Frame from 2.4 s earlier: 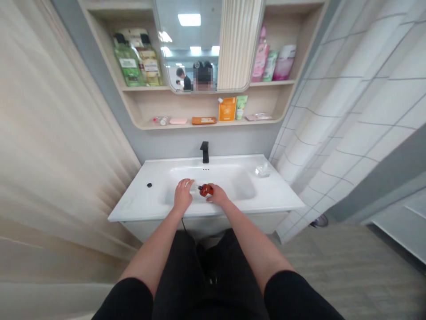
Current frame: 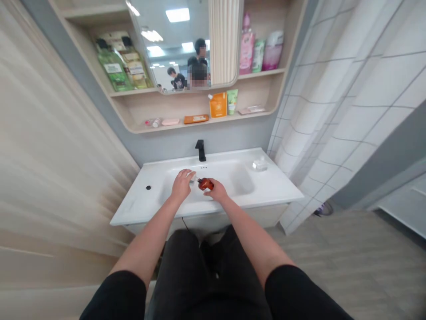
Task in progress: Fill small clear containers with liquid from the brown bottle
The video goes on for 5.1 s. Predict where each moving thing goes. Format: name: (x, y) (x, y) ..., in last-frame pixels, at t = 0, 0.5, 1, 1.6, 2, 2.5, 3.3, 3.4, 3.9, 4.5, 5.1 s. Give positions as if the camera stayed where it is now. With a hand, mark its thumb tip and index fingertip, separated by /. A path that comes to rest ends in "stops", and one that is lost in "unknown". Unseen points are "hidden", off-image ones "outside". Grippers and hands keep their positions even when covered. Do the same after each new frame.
small clear container: (194, 180) (195, 179) (196, 178) (197, 177) (197, 176) (199, 173) (200, 173) (200, 174) (202, 172) hidden hidden
left hand: (186, 183)/(196, 173) (186, 181)/(198, 172) (187, 179)/(199, 170) (189, 177)/(200, 170) (190, 176)/(201, 169) (190, 175)/(202, 169) (192, 175)/(204, 169) (192, 175)/(204, 169) (194, 173)/(206, 168) (197, 172)/(208, 168) (203, 172)/(212, 170)

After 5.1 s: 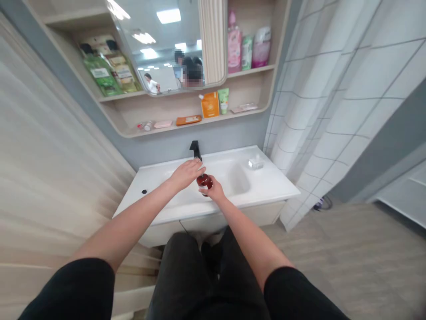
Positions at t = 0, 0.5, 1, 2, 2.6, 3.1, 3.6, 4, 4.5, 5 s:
brown bottle: (205, 182) (205, 182) (205, 182) (204, 184) (206, 183) (256, 177) (265, 177) (273, 177) stops
small clear container: hidden hidden hidden (196, 175) (180, 187) (182, 189) (182, 190) (184, 190) (190, 192) (197, 190)
left hand: (197, 173)/(206, 171) (198, 174)/(206, 171) (198, 175)/(206, 172) (187, 178)/(198, 168) (185, 192)/(175, 187) (187, 194)/(177, 187) (187, 195)/(178, 188) (188, 195)/(181, 186) (192, 200)/(188, 187) (161, 196)/(159, 190)
right hand: (200, 189)/(205, 177) (200, 190)/(205, 177) (199, 190)/(205, 177) (199, 191)/(203, 178) (200, 189)/(207, 177) (248, 177)/(258, 170) unknown

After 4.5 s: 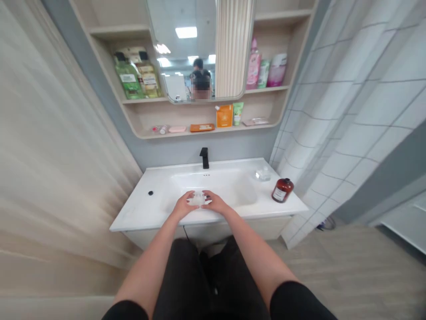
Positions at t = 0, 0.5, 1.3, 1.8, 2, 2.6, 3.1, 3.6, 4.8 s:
small clear container: (197, 198) (205, 196) stops
white pump cap with tube: hidden hidden (174, 198) (194, 191) (197, 192) (200, 193) stops
left hand: (198, 206)/(195, 192) (168, 199)/(167, 193) (175, 198)/(176, 196) (196, 191)/(196, 190) (200, 194)/(200, 191) (202, 193)/(205, 187) stops

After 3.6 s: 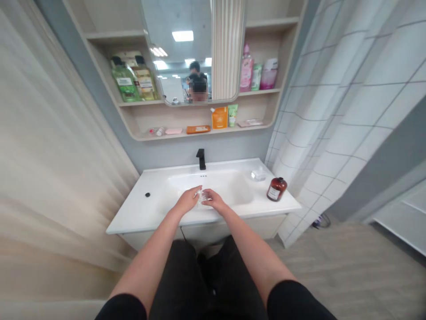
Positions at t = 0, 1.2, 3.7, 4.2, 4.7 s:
small clear container: (202, 197) (203, 197) (137, 201) stops
left hand: (198, 195)/(203, 187) (198, 195)/(202, 188) (144, 203)/(132, 198) (142, 204)/(129, 200) (144, 205)/(127, 200)
right hand: (202, 203)/(203, 193) (201, 204)/(202, 193) (202, 200)/(202, 196) (202, 200)/(202, 196) (222, 182)/(223, 176)

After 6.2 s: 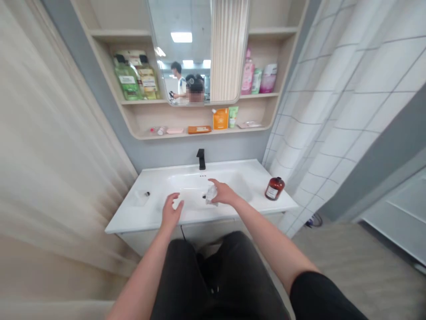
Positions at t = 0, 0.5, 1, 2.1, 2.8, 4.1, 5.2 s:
small clear container: (211, 193) (203, 201) stops
white pump cap with tube: hidden (201, 198) (201, 194) (201, 194) (201, 194) (197, 187) (151, 208)
left hand: (179, 202)/(176, 195) (204, 201)/(203, 199) (203, 196)/(202, 193) (207, 200)/(201, 193) (206, 200)/(201, 193) (200, 189)/(200, 182) (156, 209)/(151, 205)
right hand: (213, 202)/(208, 180) (200, 210)/(201, 187) (199, 207)/(201, 196) stops

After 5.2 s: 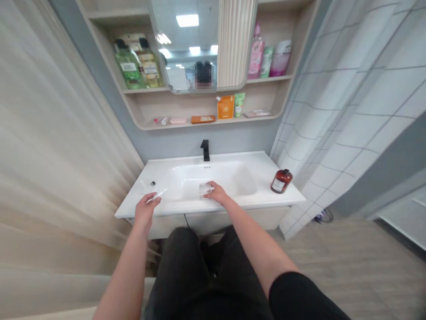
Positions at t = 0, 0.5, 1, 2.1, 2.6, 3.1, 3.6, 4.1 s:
brown bottle: (281, 181) (281, 181) (281, 181) (281, 181) (256, 182) (234, 183) (215, 183) (213, 186)
small clear container: (205, 190) (205, 190) (205, 190) (200, 185) stops
white pump cap with tube: (155, 196) (139, 202) hidden (141, 201) stops
left hand: (160, 197)/(156, 194) (143, 204)/(140, 202) (150, 197)/(147, 190) (206, 192)/(199, 182) (207, 191)/(200, 182) (205, 190)/(198, 181) stops
right hand: (202, 197)/(206, 187) (203, 197)/(206, 187) (202, 196)/(206, 187) (216, 186)/(219, 180) unknown

